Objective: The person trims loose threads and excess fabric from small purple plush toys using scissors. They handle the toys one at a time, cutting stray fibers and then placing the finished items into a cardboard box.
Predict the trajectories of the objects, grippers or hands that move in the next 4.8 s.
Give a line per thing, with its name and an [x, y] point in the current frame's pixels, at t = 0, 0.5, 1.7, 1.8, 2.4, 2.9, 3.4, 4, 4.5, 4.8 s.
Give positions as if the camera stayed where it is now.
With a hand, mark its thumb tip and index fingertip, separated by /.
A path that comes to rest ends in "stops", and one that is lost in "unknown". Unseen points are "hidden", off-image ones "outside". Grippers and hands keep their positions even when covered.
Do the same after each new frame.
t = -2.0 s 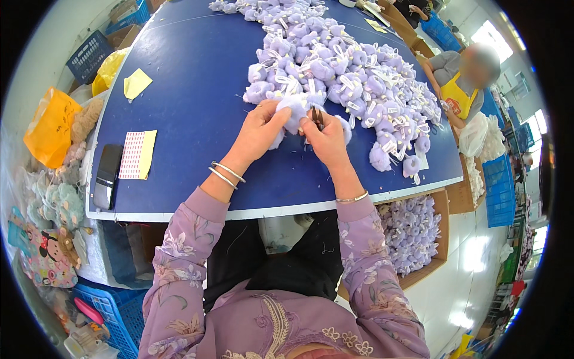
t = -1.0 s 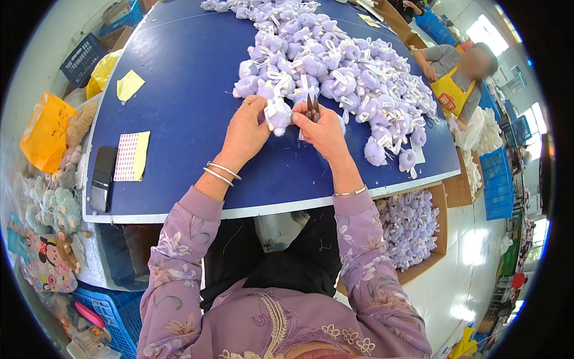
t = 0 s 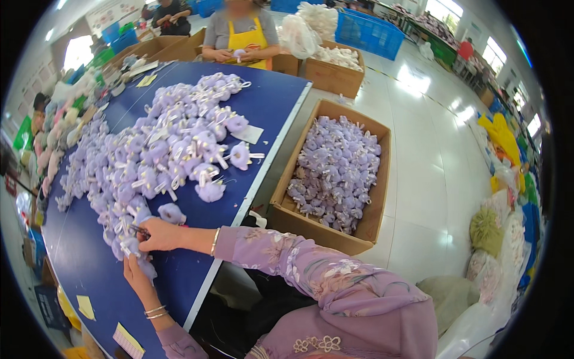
thread snips with pink cord: [142, 232] [139, 225] [146, 217] [146, 220] [145, 232] [144, 216] [141, 220] [144, 226] [145, 233] [145, 231]
small purple plush toy: [133, 249] [129, 238] [125, 230] [126, 230] [132, 241] [129, 227] [131, 235] [135, 234] stops
small purple plush toy: [148, 268] [151, 262] [140, 254] [144, 255] [149, 265] [149, 253] [151, 259] [155, 260] stops
left hand: [132, 254]/[136, 248] [129, 246]/[138, 241] [117, 231]/[122, 226] [121, 235]/[128, 230] [124, 245]/[138, 240] [129, 231]/[128, 227] [129, 240]/[140, 234] [134, 239]/[134, 231] [138, 239]/[132, 231] [141, 238]/[136, 229]
right hand: [143, 248]/[146, 243] [141, 241]/[144, 234] [143, 227]/[133, 214] [143, 231]/[138, 219] [149, 245]/[145, 238] [146, 231]/[150, 228] [147, 239]/[151, 238] [150, 243]/[153, 243] [151, 243]/[156, 247] [150, 239]/[154, 241]

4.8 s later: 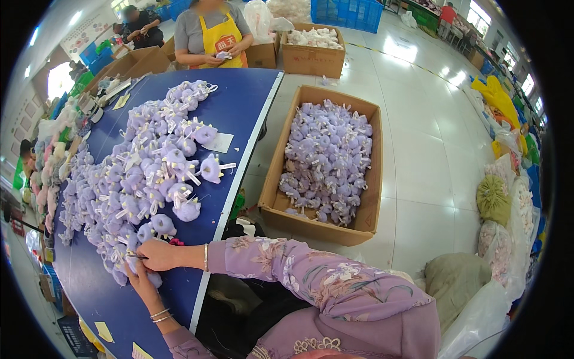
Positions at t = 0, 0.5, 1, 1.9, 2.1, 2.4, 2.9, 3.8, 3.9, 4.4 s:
thread snips with pink cord: [138, 256] [152, 268] [165, 259] [145, 260] [154, 230] hidden hidden hidden hidden hidden
small purple plush toy: [133, 262] [138, 281] [143, 308] [126, 287] [123, 286] [128, 282] [133, 285] hidden hidden hidden
small purple plush toy: [154, 278] [154, 295] [156, 318] [137, 301] hidden hidden hidden hidden hidden hidden
left hand: [136, 262]/[132, 254] [141, 285]/[133, 273] [141, 310]/[143, 300] [126, 287]/[120, 284] [115, 287]/[119, 281] [119, 285]/[124, 280] [128, 282]/[131, 276] [175, 228]/[161, 217] [176, 227]/[161, 217] [177, 239]/[159, 229]
right hand: [144, 262]/[148, 263] [152, 276]/[155, 275] [161, 268]/[164, 268] [147, 262]/[147, 261] [153, 240]/[154, 239] [189, 170]/[186, 178] [280, 33]/[292, 28] [204, 212]/[202, 216] [205, 214]/[204, 218] [195, 231]/[195, 224]

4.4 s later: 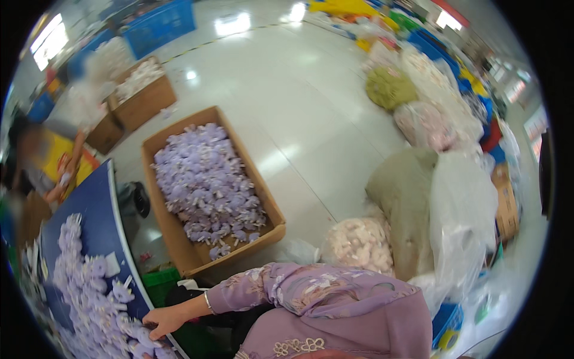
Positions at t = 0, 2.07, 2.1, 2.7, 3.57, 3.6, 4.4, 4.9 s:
thread snips with pink cord: hidden outside [98, 358] outside outside outside outside outside
small purple plush toy: hidden [86, 355] [75, 349] hidden hidden hidden hidden hidden
left hand: [158, 346]/[143, 348] outside outside outside outside outside outside outside
right hand: [154, 339]/[152, 332] outside [97, 358]/outside outside outside outside outside outside

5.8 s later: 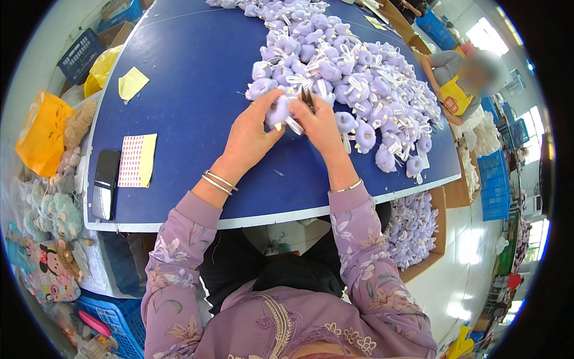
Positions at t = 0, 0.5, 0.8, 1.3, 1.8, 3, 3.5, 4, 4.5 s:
thread snips with pink cord: [308, 100] [308, 107] [327, 117] [332, 147] [449, 209] [385, 145] [355, 144] [387, 145] [354, 155]
small purple plush toy: [281, 111] [282, 115] [297, 126] [305, 146] [484, 207] hidden hidden hidden hidden
small purple plush toy: [365, 136] [365, 136] [365, 136] [365, 136] [365, 136] [325, 137] [327, 146] [327, 147] [329, 150]
left hand: [282, 128]/[278, 93] [281, 130]/[283, 93] [293, 141]/[300, 105] [294, 156]/[315, 129] [349, 150]/[361, 116] [319, 151]/[324, 123] [320, 159]/[329, 131] [329, 161]/[329, 134] [332, 165]/[334, 137]
right hand: [294, 99]/[292, 108] [293, 110]/[291, 117] [311, 120]/[310, 127] [318, 149]/[321, 144] [457, 205]/[454, 184] [368, 136]/[359, 139] [342, 144]/[342, 146] [369, 146]/[362, 148] [350, 161]/[354, 157]

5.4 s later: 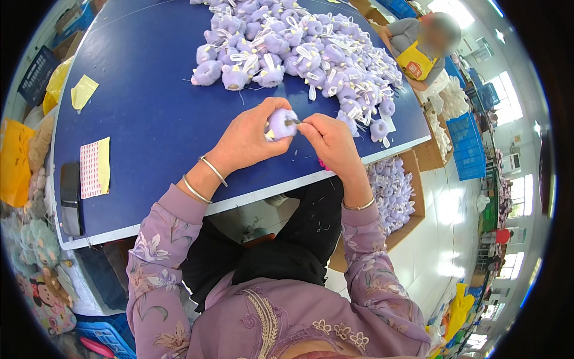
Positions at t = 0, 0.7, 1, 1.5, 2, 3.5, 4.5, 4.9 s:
thread snips with pink cord: [297, 123] [310, 122] [313, 116] [325, 124] [339, 134] [430, 205] [366, 123] [330, 100]
small purple plush toy: hidden [270, 128] [266, 118] [260, 129] [263, 129] [455, 191] hidden hidden
small purple plush toy: [282, 124] [288, 119] [296, 115] [329, 117] [410, 247] hidden hidden hidden
small purple plush toy: [348, 124] [348, 124] [348, 124] [348, 124] [348, 124] [348, 124] [309, 103] [235, 114]
small purple plush toy: [378, 129] [378, 129] [378, 129] [378, 129] [378, 129] [378, 129] [365, 121] [322, 106]
left hand: [286, 138]/[286, 110] [286, 139]/[285, 96] [284, 124]/[285, 109] [265, 95]/[280, 104] [253, 86]/[285, 95] [269, 103]/[281, 113] [307, 111]/[317, 97] [245, 105]/[246, 94]
right hand: [302, 127]/[307, 126] [295, 125]/[295, 125] [300, 120]/[294, 122] [339, 118]/[329, 122] [327, 130]/[321, 133] [442, 197]/[434, 188] [359, 125]/[366, 122] [319, 104]/[311, 106]

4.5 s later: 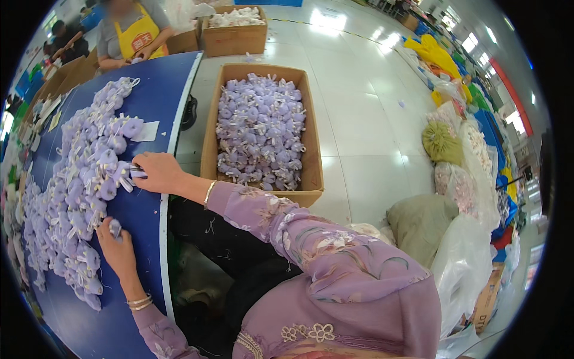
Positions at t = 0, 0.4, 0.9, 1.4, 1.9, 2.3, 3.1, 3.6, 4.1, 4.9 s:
thread snips with pink cord: [137, 168] [104, 225] [108, 249] [105, 244] [109, 251] [109, 257] [109, 270] [111, 275] [111, 270] [114, 275]
small purple plush toy: [114, 228] [121, 290] [132, 287] [130, 283] [117, 289] [138, 298] [140, 296] stops
small purple plush toy: [133, 173] [107, 241] [110, 268] [109, 268] [107, 277] [109, 288] [114, 289] stops
left hand: [119, 232]/[109, 220] [113, 283]/[107, 276] [117, 278]/[105, 269] [113, 275]/[108, 270] [118, 283]/[95, 276] [116, 281]/[100, 279] [121, 280]/[104, 279] [122, 281]/[107, 279] stops
right hand: [137, 180]/[138, 166] [104, 247]/[110, 242] [102, 256]/[109, 263] [102, 253]/[109, 260] [112, 269]/[109, 265] [105, 263]/[111, 263] [112, 281]/[110, 269] [110, 280]/[113, 273] [100, 275]/[106, 272] [117, 288]/[111, 281]

